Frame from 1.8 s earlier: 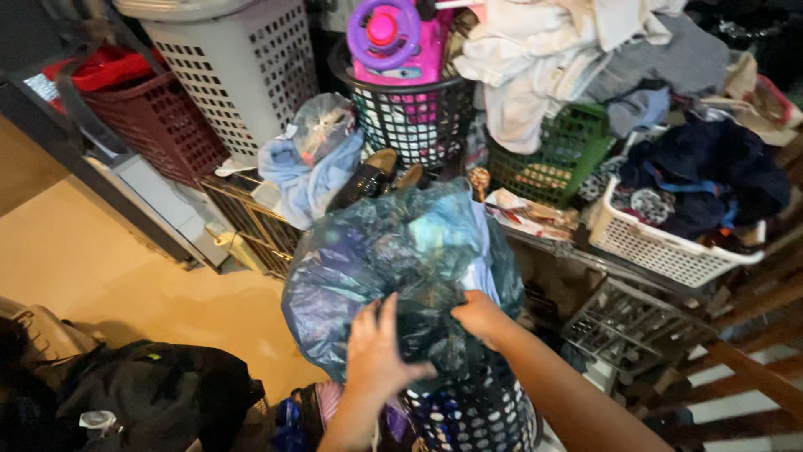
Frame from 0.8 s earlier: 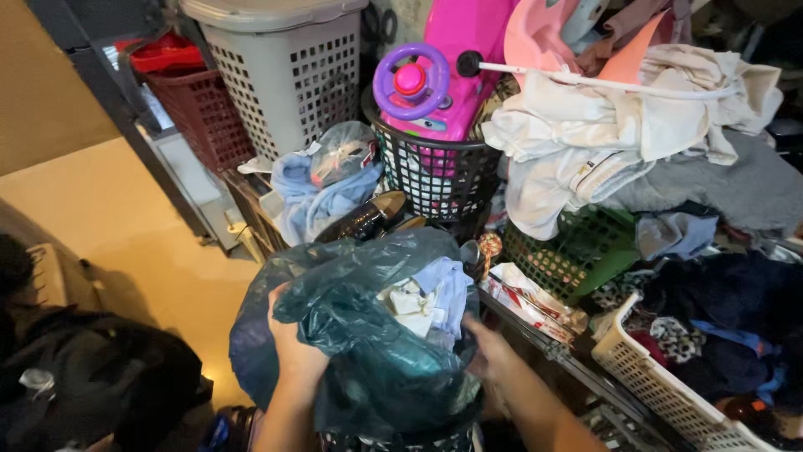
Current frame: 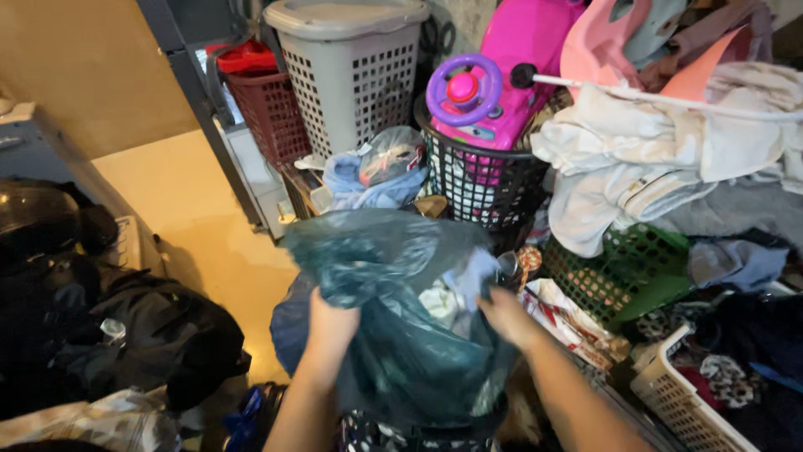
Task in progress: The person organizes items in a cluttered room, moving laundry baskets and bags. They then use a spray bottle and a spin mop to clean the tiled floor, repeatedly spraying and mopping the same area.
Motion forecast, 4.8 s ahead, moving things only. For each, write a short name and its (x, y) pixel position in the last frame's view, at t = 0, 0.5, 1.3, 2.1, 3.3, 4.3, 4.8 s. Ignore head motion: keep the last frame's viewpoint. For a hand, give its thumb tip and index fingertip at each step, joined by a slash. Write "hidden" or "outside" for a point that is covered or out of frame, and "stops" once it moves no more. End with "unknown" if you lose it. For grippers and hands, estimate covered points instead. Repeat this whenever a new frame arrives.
dark teal plastic bag of clothes: (395, 320) (382, 313) (399, 291) (667, 298) outside outside (787, 236)
round black laundry basket with grey clothes: (420, 433) (420, 433) (420, 433) hidden hidden (423, 422) (405, 384)
left hand: (364, 276)/(366, 264) (462, 318)/(455, 314) (462, 194)/(463, 178) (457, 272)/(488, 300) outside (341, 420)/(333, 429) (308, 395)/(308, 401)
right hand: (473, 311)/(479, 307) (449, 308)/(443, 300) (445, 169)/(460, 162) outside outside (506, 430)/(504, 422) (515, 395)/(512, 381)

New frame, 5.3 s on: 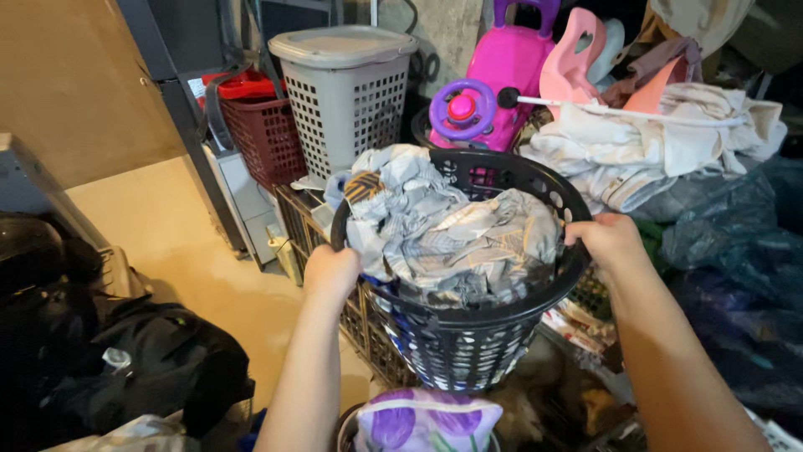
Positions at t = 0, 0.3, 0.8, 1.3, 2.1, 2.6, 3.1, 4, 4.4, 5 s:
round black laundry basket with grey clothes: (458, 257) (455, 218) (455, 227) (473, 213) (444, 222) (323, 150) (285, 140) (293, 158) (254, 252) (202, 359)
left hand: (347, 259)/(345, 269) (360, 222)/(353, 220) (427, 302)/(415, 306) (400, 266)/(393, 273) (400, 267)/(408, 267) (295, 242)/(323, 236) (252, 203)/(280, 200) (261, 245)/(286, 232) (152, 317)/(201, 303) (276, 414)/(266, 427)
right hand: (570, 238)/(570, 230) (544, 232)/(545, 220) (544, 239)/(536, 242) (551, 256)/(530, 258) (507, 277)/(499, 272) (412, 189)/(415, 195) (332, 155)/(335, 159) (376, 173)/(375, 171) (321, 206)/(308, 216) (290, 294)/(298, 301)

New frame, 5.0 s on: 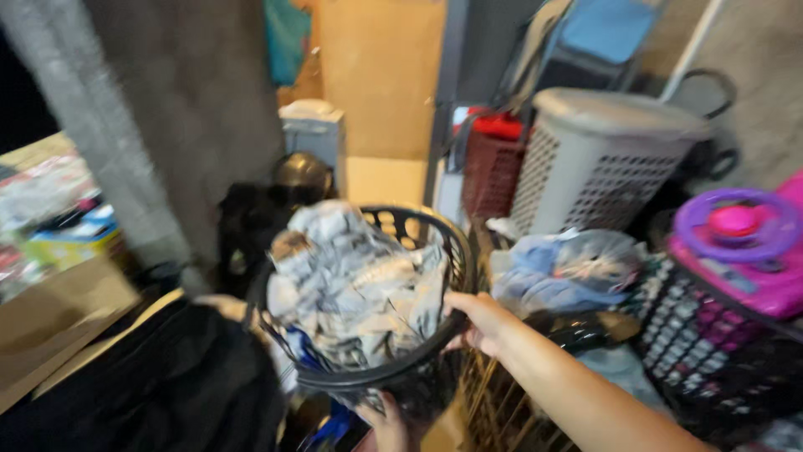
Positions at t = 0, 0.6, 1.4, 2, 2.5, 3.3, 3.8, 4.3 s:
round black laundry basket with grey clothes: (364, 308) outside (646, 38) (659, 5) (654, 23) hidden hidden hidden
left hand: (380, 394)/(366, 399) (554, 58)/(517, 70) (634, 145)/(608, 108) (518, 199)/(500, 180) (462, 191)/(446, 175) (361, 411)/(356, 413) outside outside
right hand: (447, 301)/(450, 312) outside/(703, 2) (648, 39)/(675, 20) (585, 151)/(601, 116) (577, 162)/(594, 126) (532, 443)/(531, 440) outside outside

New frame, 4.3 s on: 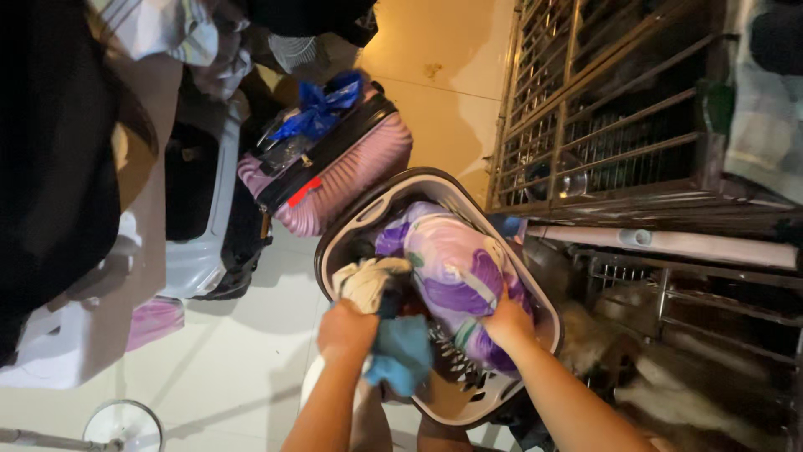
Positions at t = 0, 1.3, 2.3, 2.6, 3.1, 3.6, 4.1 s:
beige rectangular laundry basket: (437, 301) (421, 336) (406, 312) (414, 274) (428, 297) (380, 301) (380, 301)
purple floral pillow: (454, 276) (461, 319) (392, 321) stops
bunch of cream and blue cloths: (383, 320) (382, 349) stops
glossy black shoe: hidden hidden (608, 267) (615, 266) (698, 290) hidden outside
glossy black shoe: (778, 35) (778, 35) (778, 35) (778, 35) (778, 35) (778, 35) (801, 115)
left hand: (371, 315)/(352, 314) (363, 356)/(340, 352) (572, 260)/(558, 255) (614, 256)/(595, 246) (652, 314)/(640, 299) outside unknown
right hand: (472, 316)/(507, 276) (500, 331)/(500, 317) (547, 311)/(537, 310) (586, 276)/(578, 276) (641, 317)/(639, 316) outside outside

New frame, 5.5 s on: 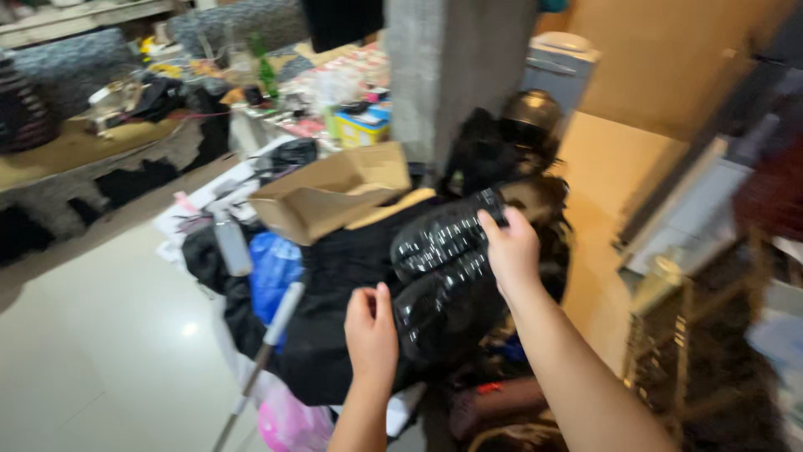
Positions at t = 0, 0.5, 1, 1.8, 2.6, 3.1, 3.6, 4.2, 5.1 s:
beige rectangular laundry basket: (514, 439) (514, 439) (514, 439) outside outside outside outside outside hidden
bunch of cream and blue cloths: hidden hidden (518, 446) outside outside outside hidden hidden hidden
glossy black shoe: (454, 305) (396, 262) (362, 289) stops
glossy black shoe: (464, 230) (382, 175) stops
small pink suitcase with blue ribbon: (496, 395) (496, 395) (496, 395) (496, 395) (496, 395) (496, 395) (496, 395) (496, 395) (555, 363)
left hand: (382, 288)/(383, 301) (373, 292)/(352, 257) (510, 374)/(503, 355) (491, 419)/(481, 404) outside outside outside (530, 353)/(529, 358) (506, 387)/(503, 397)
right hand: (483, 218)/(489, 223) (385, 231)/(417, 208) (595, 436)/(598, 439) outside outside outside outside (684, 417)/(679, 433) (541, 360)/(540, 362)

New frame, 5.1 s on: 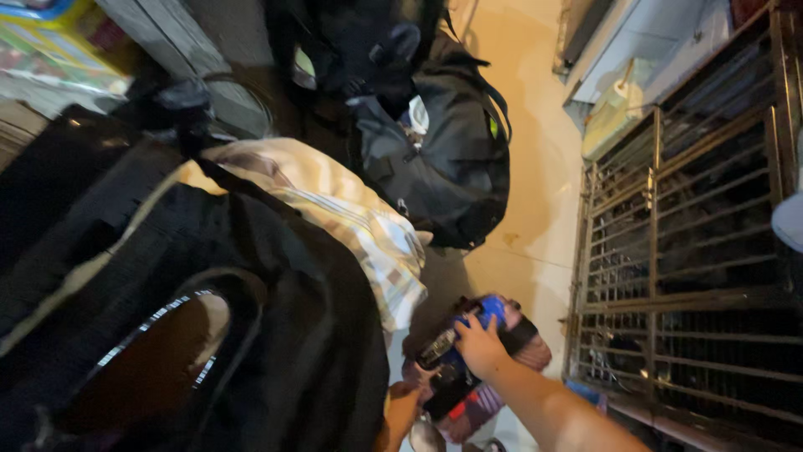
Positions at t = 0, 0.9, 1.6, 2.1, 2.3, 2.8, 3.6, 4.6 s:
small pink suitcase with blue ribbon: (474, 362) (455, 327) (422, 424) hidden hidden hidden hidden hidden
left hand: (421, 382)/(419, 392) (432, 379)/(422, 373) outside outside outside outside outside outside
right hand: (459, 348)/(459, 346) (444, 322)/(424, 309) outside outside outside outside outside outside

